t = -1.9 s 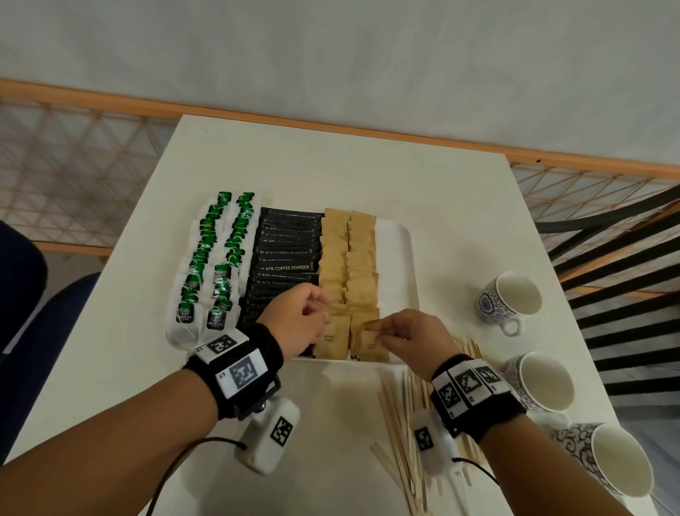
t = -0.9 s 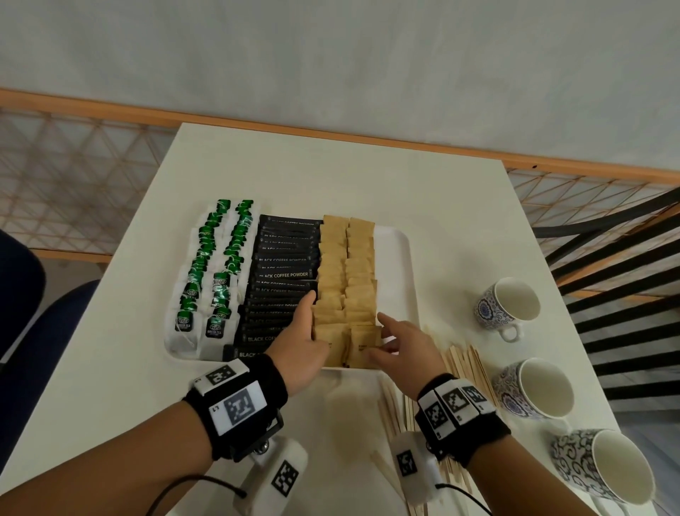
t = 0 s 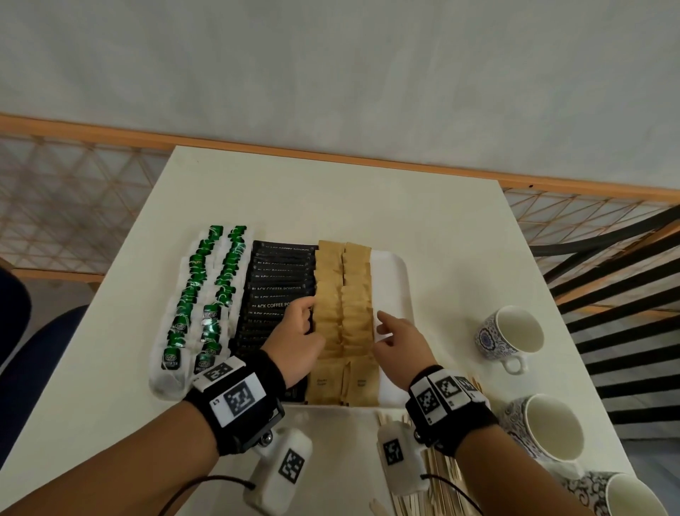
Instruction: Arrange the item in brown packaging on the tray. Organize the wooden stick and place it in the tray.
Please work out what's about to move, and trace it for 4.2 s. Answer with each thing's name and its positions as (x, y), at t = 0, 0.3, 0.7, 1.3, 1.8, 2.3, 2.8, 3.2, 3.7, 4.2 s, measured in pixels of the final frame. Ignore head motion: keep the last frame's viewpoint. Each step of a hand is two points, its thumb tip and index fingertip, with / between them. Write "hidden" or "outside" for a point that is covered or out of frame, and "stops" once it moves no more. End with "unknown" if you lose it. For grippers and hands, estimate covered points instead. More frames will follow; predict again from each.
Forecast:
bundle of wooden stir sticks: (452, 473) (452, 473) (452, 473) (452, 473) (474, 459) (466, 477) outside (363, 503) (299, 510) (293, 459)
bundle of wooden stir sticks: (416, 500) (416, 500) (416, 500) (416, 500) (434, 485) (447, 515) outside outside outside outside
left hand: (318, 338)/(314, 296) (322, 321)/(317, 280) (324, 298)/(317, 264) (353, 435)/(376, 427) outside/(410, 430) outside/(425, 474) outside/(453, 451) outside/(375, 425) outside/(296, 418) outside/(189, 433)
right hand: (377, 339)/(373, 311) (378, 324)/(377, 296) (383, 305)/(374, 288) (393, 480)/(414, 413) (399, 506)/(477, 420) outside/(462, 450) outside/(420, 493) outside/(357, 487) outside/(282, 459) outside/(396, 486)

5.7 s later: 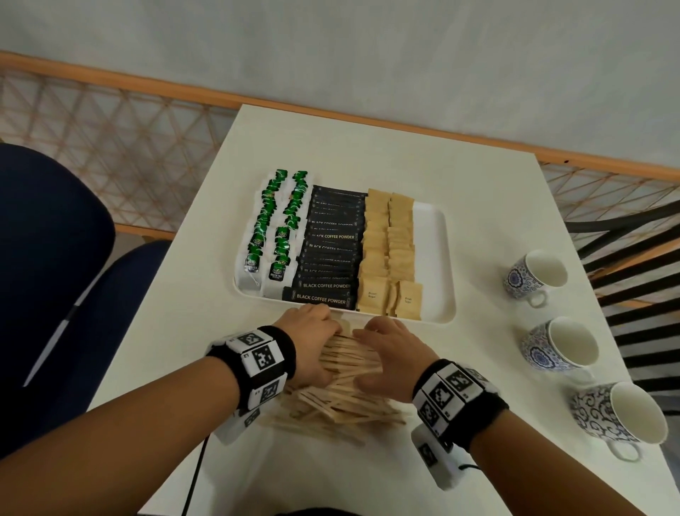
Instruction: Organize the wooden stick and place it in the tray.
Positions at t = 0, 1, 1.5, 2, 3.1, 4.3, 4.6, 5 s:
bundle of wooden stir sticks: (346, 354) (351, 347) (354, 344) (356, 342) hidden hidden hidden (444, 307)
left hand: (341, 375)/(344, 328) (338, 359)/(335, 340) (358, 362)/(354, 347) (353, 352)/(347, 339) (304, 313)/(299, 293) (503, 352)/(488, 350) (508, 359)/(475, 360) (478, 268)/(453, 278)
right hand: (352, 376)/(350, 325) (355, 361)/(355, 334) (353, 352)/(351, 328) (357, 353)/(354, 333) (261, 287)/(277, 295) (446, 330)/(441, 326) (444, 338)/(437, 342) (418, 317)/(433, 294)

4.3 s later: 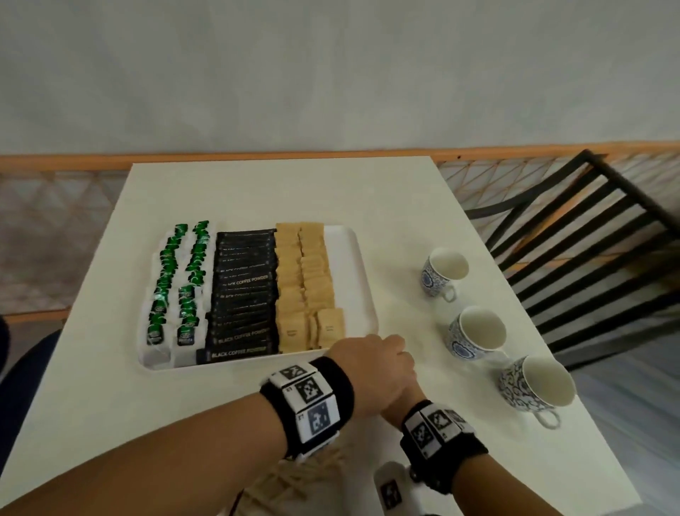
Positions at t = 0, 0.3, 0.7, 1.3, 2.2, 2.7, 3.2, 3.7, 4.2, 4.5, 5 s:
bundle of wooden stir sticks: hidden hidden (355, 330) (343, 246) (344, 253) stops
left hand: (413, 362)/(404, 361) (418, 367)/(393, 376) (375, 285)/(353, 301) (330, 242)/(336, 241) (343, 275)/(340, 228) (349, 268)/(345, 228) (249, 379)/(250, 377) (275, 356)/(274, 354) (298, 339)/(291, 323) (300, 335)/(289, 305) (289, 330)/(273, 291)
right hand: (367, 350)/(363, 347) (369, 357)/(363, 364) (332, 347)/(342, 320) (338, 259)/(350, 257) (365, 285)/(358, 259) (362, 276)/(361, 252) (327, 395)/(316, 388) (324, 328)/(326, 305) (332, 335)/(337, 306) (320, 332)/(326, 300) (319, 335)/(335, 290)

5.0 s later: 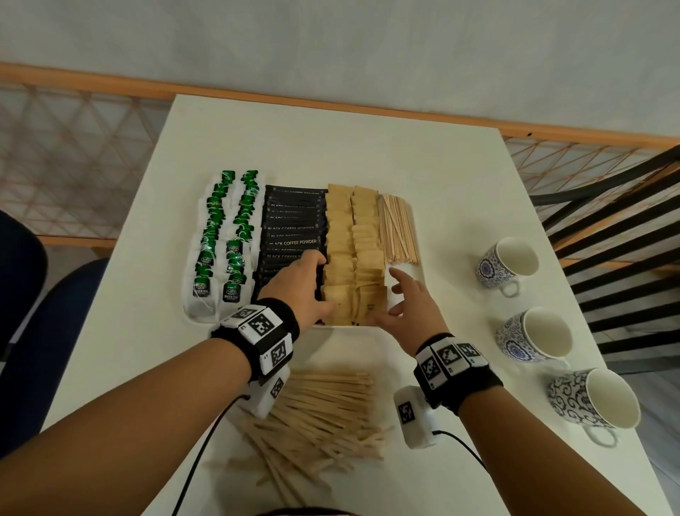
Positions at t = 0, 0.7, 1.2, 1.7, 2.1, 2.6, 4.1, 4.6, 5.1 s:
bundle of wooden stir sticks: (313, 423) (313, 423) (321, 411) (326, 370) (320, 374) (322, 387) (309, 353) (318, 364) (309, 368)
left hand: (339, 303)/(325, 260) (327, 316)/(322, 276) (283, 496)/(317, 371) (301, 447)/(296, 344) (241, 449)/(240, 365) (309, 463)/(303, 355) (303, 386)/(293, 363) (299, 388)/(286, 366) (295, 393)/(284, 381)
right hand: (368, 312)/(388, 267) (368, 330)/(374, 291) outside/(334, 390) (346, 438)/(347, 344) (381, 412)/(372, 352) (322, 468)/(308, 356) (321, 376)/(312, 355) (309, 389)/(316, 370) (312, 392)/(315, 374)

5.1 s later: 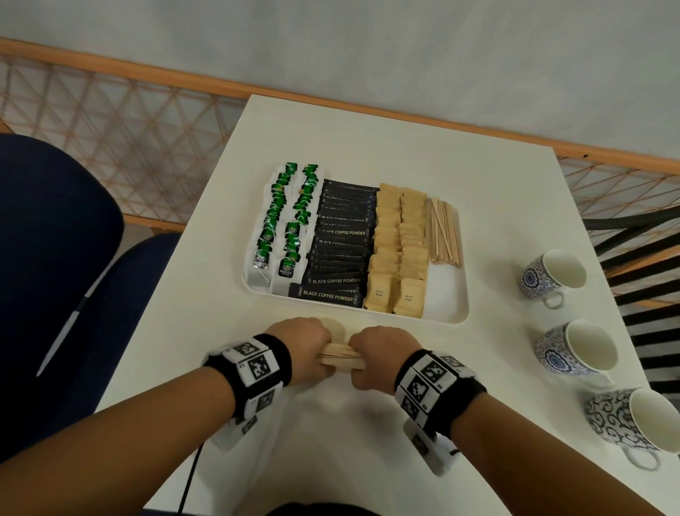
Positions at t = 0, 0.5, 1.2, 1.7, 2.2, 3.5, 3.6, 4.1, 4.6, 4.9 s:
bundle of wooden stir sticks: (340, 356) (341, 363) (346, 347) (384, 314) hidden hidden hidden (426, 261) (426, 268) (445, 258)
left hand: (335, 365)/(324, 354) (337, 370)/(324, 359) (345, 352)/(338, 339) (420, 277)/(408, 282) (439, 303)/(441, 302) (424, 319)/(396, 314) (436, 293)/(400, 295) (481, 212)/(446, 186) (455, 200)/(444, 220) (442, 211)/(450, 237)
right hand: (350, 368)/(353, 353) (350, 371)/(350, 354) (353, 354)/(354, 347) (348, 322)/(354, 305) (390, 328)/(383, 318) (344, 314)/(349, 293) (384, 333)/(350, 303) (401, 283)/(405, 269) (409, 281)/(420, 279) (440, 271)/(446, 276)

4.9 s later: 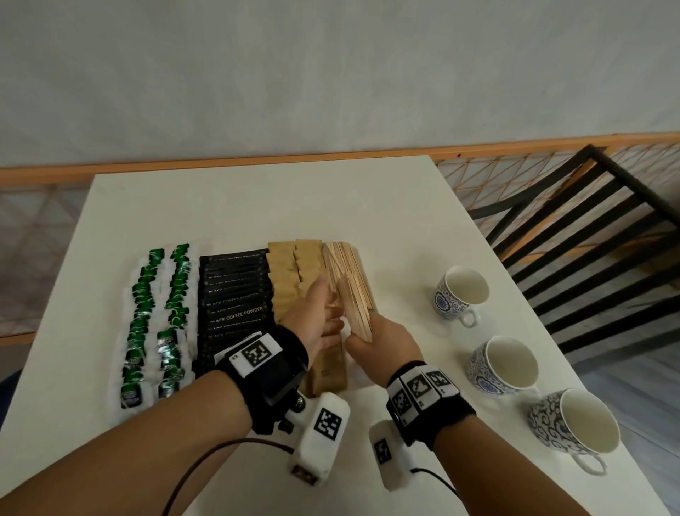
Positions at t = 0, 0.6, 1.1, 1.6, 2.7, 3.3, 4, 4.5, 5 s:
bundle of wooden stir sticks: (355, 307) (355, 318) (357, 331) (364, 336) stops
single wooden stir stick: hidden hidden hidden hidden (388, 326) (391, 329) (348, 316) hidden hidden
left hand: (328, 272)/(348, 293) (343, 289)/(347, 299) (340, 298)/(352, 298) (346, 296)/(351, 281) (356, 287)/(367, 271) (354, 283)/(362, 272) (324, 293)/(330, 279) (326, 293)/(339, 282) (327, 293)/(338, 281)
right hand: (349, 332)/(359, 331) (346, 331)/(364, 315) (366, 324)/(371, 319) (384, 346)/(377, 323) (392, 344)/(393, 325) (384, 323)/(385, 332) (344, 313)/(349, 315) (377, 348)/(382, 321) (383, 370)/(376, 330)

